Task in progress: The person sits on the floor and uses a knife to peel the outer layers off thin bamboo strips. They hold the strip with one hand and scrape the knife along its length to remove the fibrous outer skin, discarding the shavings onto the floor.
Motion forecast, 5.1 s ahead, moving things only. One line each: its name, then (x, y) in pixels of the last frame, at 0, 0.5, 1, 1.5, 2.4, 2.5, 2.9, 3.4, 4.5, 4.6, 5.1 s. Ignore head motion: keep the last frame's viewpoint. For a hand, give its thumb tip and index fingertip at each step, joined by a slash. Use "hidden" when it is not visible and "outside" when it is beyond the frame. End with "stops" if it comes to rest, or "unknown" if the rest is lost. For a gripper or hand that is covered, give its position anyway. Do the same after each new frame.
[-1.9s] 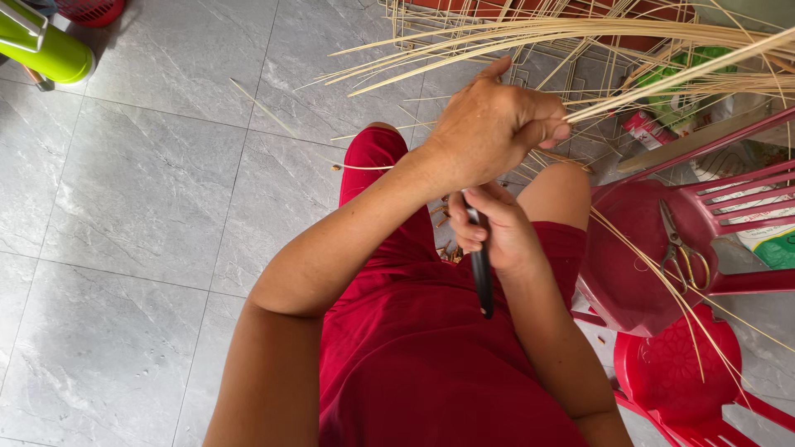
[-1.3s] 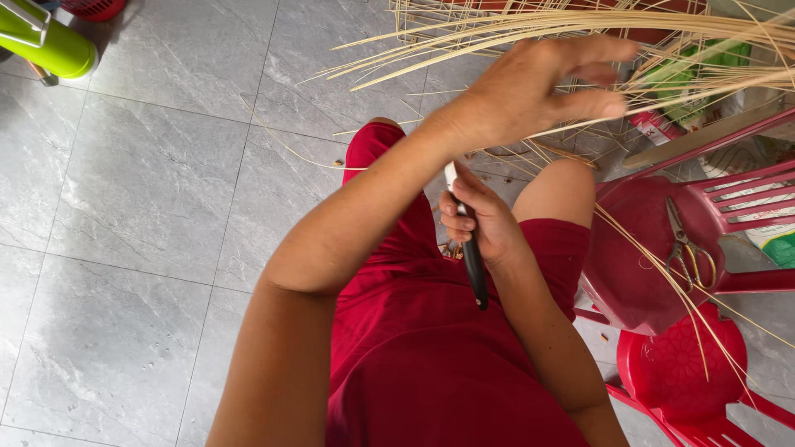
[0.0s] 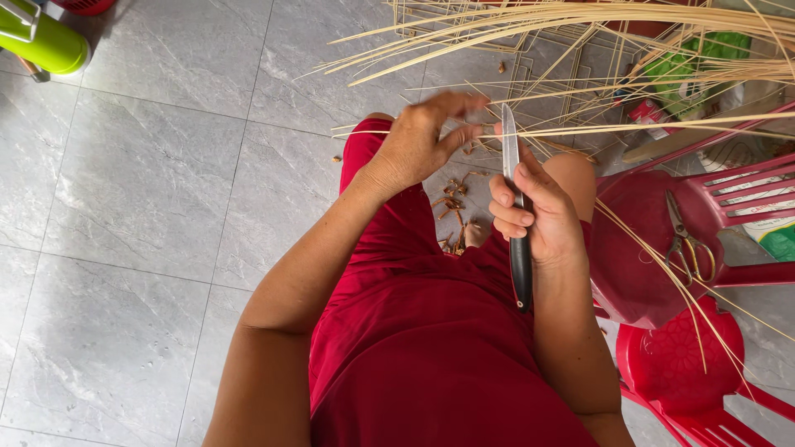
black-handled knife: (517, 207) (491, 223) (466, 214) (488, 217) (507, 220) (511, 226) (498, 260) hidden hidden (620, 308) (612, 293)
metal scissors: (683, 235) (683, 235) (683, 235) (683, 235) (683, 235) (683, 235) (683, 235) (683, 235) (683, 235) (683, 235) (690, 261)
long thin bamboo strip: (547, 132) (553, 118) (545, 78) (551, 120) (542, 158) (545, 163) (513, 144) stops
long thin bamboo strip: hidden hidden hidden hidden (496, 102) (481, 105) (419, 129) (565, 159) (522, 116) (517, 115) (497, 123)
left hand: (483, 136)/(489, 107) (537, 122)/(533, 133) (628, 44)/(614, 65) (512, 136)/(519, 123) (442, 117)/(447, 120) (405, 106)/(412, 107) (408, 140)/(416, 145) (488, 226)/(493, 202) (473, 114)/(475, 110) (458, 134)/(464, 131) (424, 155)/(434, 145)
right hand: (523, 168)/(504, 130) (486, 173)/(473, 165) (458, 173)/(447, 161) (491, 171)/(473, 142) (519, 180)/(499, 155) (523, 186)/(507, 163) (504, 218)/(478, 210) (511, 222)/(508, 232) (636, 277)/(640, 268) (610, 274)/(632, 261) (715, 267)/(717, 258)

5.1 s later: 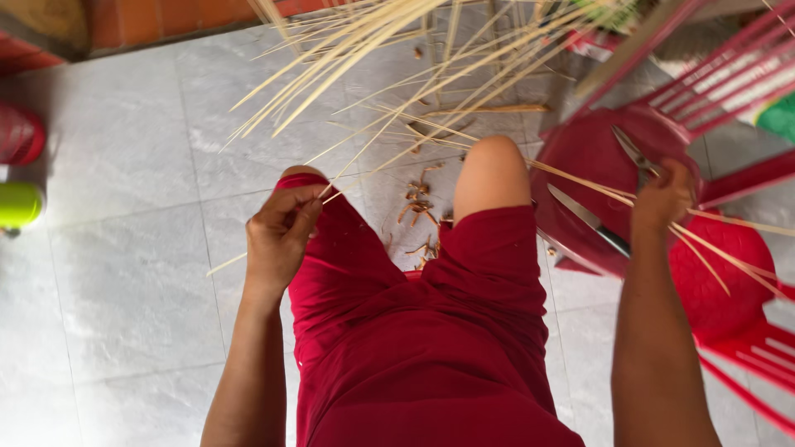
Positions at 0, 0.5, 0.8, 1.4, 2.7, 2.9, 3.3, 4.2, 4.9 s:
black-handled knife: (596, 225) (596, 225) (596, 225) (596, 225) (596, 225) (596, 225) (596, 225) (593, 192) (496, 166)
metal scissors: (646, 166) (619, 167) (640, 148) (517, 113) (665, 124) (616, 148) (624, 168) (564, 186) (564, 186)
long thin bamboo strip: (373, 139) (304, 152) (286, 146) (320, 193) (355, 179) (312, 145) (192, 160) (201, 220) (435, 148)
left hand: (316, 201)/(321, 188) (254, 193)/(256, 181) (253, 198)/(253, 184) (277, 234)/(280, 221) (316, 222)/(320, 216) (296, 215)/(300, 208) (254, 194)/(250, 187) (311, 195)/(309, 186) (330, 241)/(332, 227)
right hand: (669, 166)/(668, 156) (626, 185)/(632, 180) (631, 163)/(650, 144) (524, 130)/(510, 95) (616, 137)/(644, 113) (601, 173)/(622, 149) (629, 187)/(643, 159) (573, 193)/(570, 179) (486, 150)/(447, 132)

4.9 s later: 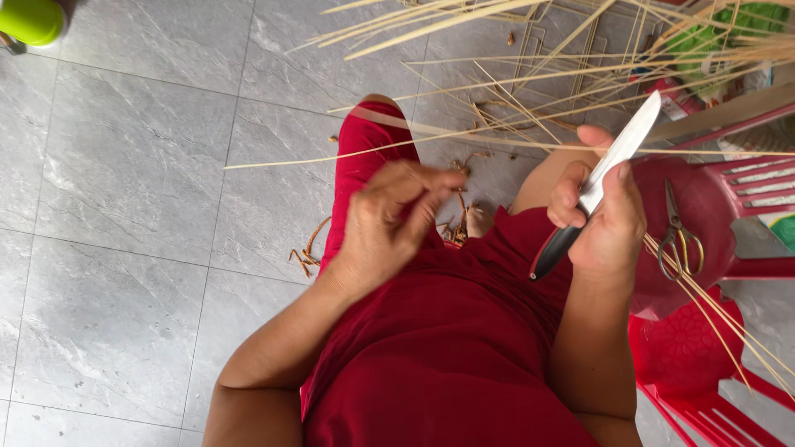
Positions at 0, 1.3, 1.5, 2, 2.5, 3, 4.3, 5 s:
black-handled knife: (594, 190) (506, 210) (515, 207) (544, 197) (525, 198) (543, 187) (578, 188) (530, 217)
long thin bamboo strip: (571, 148) (502, 175) (502, 173) (493, 179) (495, 171) (485, 178) (437, 167) (460, 150)
left hand: (443, 195)/(452, 182) (458, 207)/(474, 203) (455, 208)/(469, 206) (439, 212)/(452, 211) (455, 194)/(465, 186) (431, 212)/(437, 207) (385, 199)/(391, 194) (423, 180)/(433, 181)
right hand: (631, 165)/(586, 137) (495, 209)/(494, 172) (505, 199)/(505, 165) (538, 177)/(542, 147) (515, 182)/(515, 152) (536, 167)/(540, 142) (580, 143)/(582, 116) (518, 196)/(516, 167)

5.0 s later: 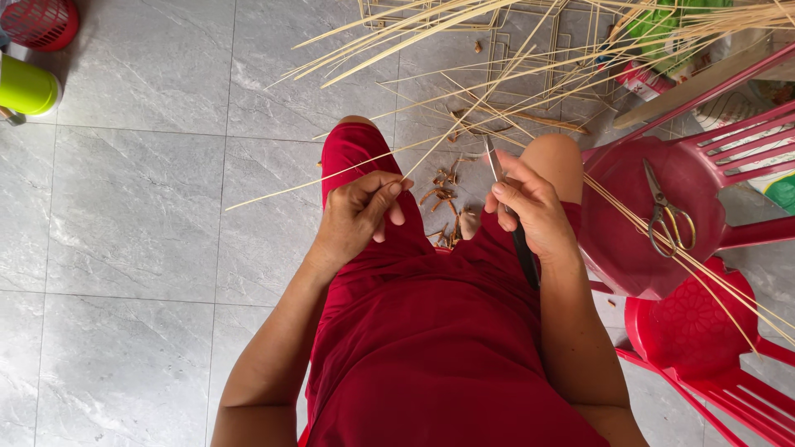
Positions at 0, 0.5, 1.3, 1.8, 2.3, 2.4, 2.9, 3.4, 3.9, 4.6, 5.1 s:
black-handled knife: (509, 209) (504, 228) (514, 230) (573, 213) (537, 216) (554, 211) (747, 327) (690, 328) (696, 324) (634, 258) (604, 147)
long thin bamboo strip: (466, 129) (466, 129) (466, 129) (466, 129) (466, 129) (466, 129) (466, 129) (466, 129) (491, 124) (495, 94) (509, 131)
long thin bamboo strip: (429, 151) (489, 170) (510, 163) (481, 178) (579, 174) (613, 171) (782, 290) (733, 304) (736, 295) (738, 287) (738, 287)
left hand: (396, 185)/(407, 185) (450, 184)/(442, 155) (468, 191)/(478, 189) (409, 206)/(416, 211) (453, 209)/(460, 212) (466, 209)/(472, 211) (405, 188)/(408, 174) (425, 154)/(426, 132) (428, 151)/(428, 147) (336, 183)/(344, 174) (305, 255)/(314, 246)
right hand: (493, 190)/(489, 161) (489, 202)/(499, 159) (503, 208)/(498, 164) (571, 181)/(565, 148) (524, 191)/(512, 173) (545, 183)/(527, 185) outside/(792, 306) (727, 308)/(723, 303) (728, 300)/(720, 295) (651, 222)/(635, 212) (621, 92)/(599, 88)

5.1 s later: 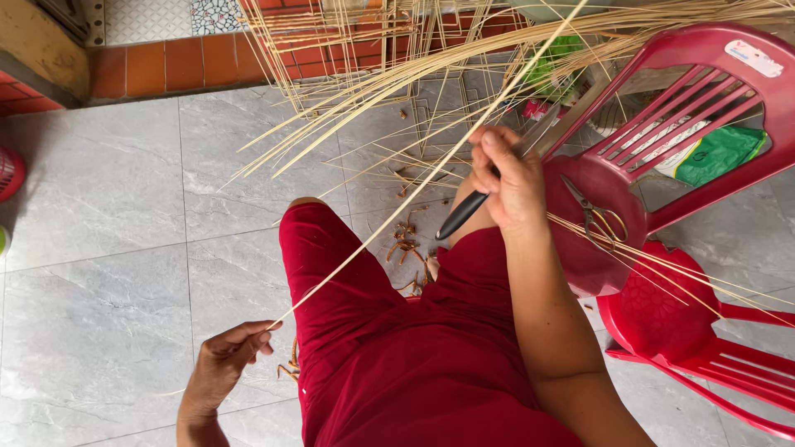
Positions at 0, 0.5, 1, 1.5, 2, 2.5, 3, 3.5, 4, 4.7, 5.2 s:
black-handled knife: (497, 178) (503, 171) (515, 181) (404, 251) (422, 265) (411, 282) (411, 284) (411, 281) (408, 276) (404, 283) (379, 268)
long thin bamboo strip: (429, 178) (442, 195) (416, 236) (211, 405) (219, 399) (224, 394) (228, 394) (228, 394) (227, 392) (235, 311) (354, 176)
left hand: (266, 337)/(275, 325) (242, 354)/(246, 341) (207, 366)/(191, 353) (381, 217)/(373, 170) (373, 223)/(369, 189) (376, 226)/(368, 197) (373, 220)/(363, 197) (369, 217)/(364, 195) (373, 213)/(361, 187) (376, 218)/(363, 189) (414, 45)/(376, 13)
right hand: (493, 133)/(478, 133) (508, 120)/(497, 119) (505, 143)/(491, 156) (362, 254)/(367, 255) (439, 233)/(403, 175) (419, 243)/(390, 184) (418, 245)/(385, 184) (419, 239)/(389, 183) (414, 231)/(388, 175) (388, 224)/(359, 200) (347, 229)/(327, 208)

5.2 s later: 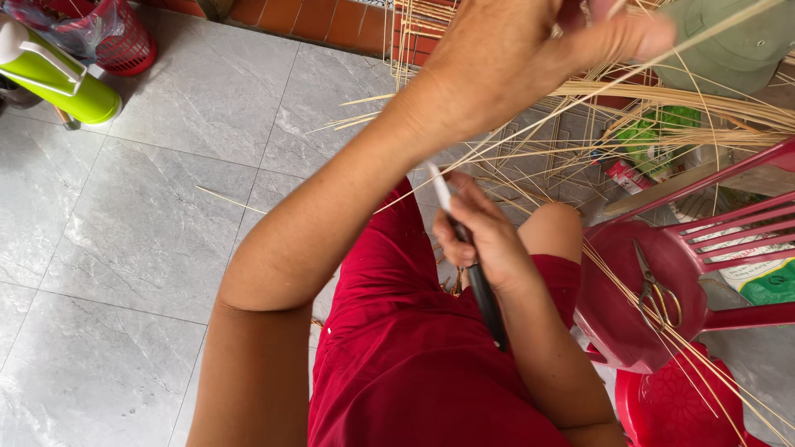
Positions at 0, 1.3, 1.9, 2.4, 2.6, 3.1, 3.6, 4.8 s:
black-handled knife: (466, 248) (496, 230) (447, 256) (514, 223) (535, 203) (573, 223) (633, 226) (556, 195)
long thin bamboo strip: (466, 159) (480, 140) (474, 142) (470, 107) (512, 115) (534, 123) (483, 132) (561, 101)
long thin bamboo strip: hidden hidden hidden (483, 113) (532, 101) (638, 136) (703, 168) (612, 119)
left hand: (655, 40)/(619, 4) (497, 130)/(503, 97) unknown
right hand: (454, 200)/(438, 176) (487, 172)/(470, 154) (431, 204)/(414, 193) (518, 171)/(499, 163) (537, 154)/(525, 144) (582, 181)/(568, 185) (656, 186)/(642, 188) (557, 159)/(554, 156)

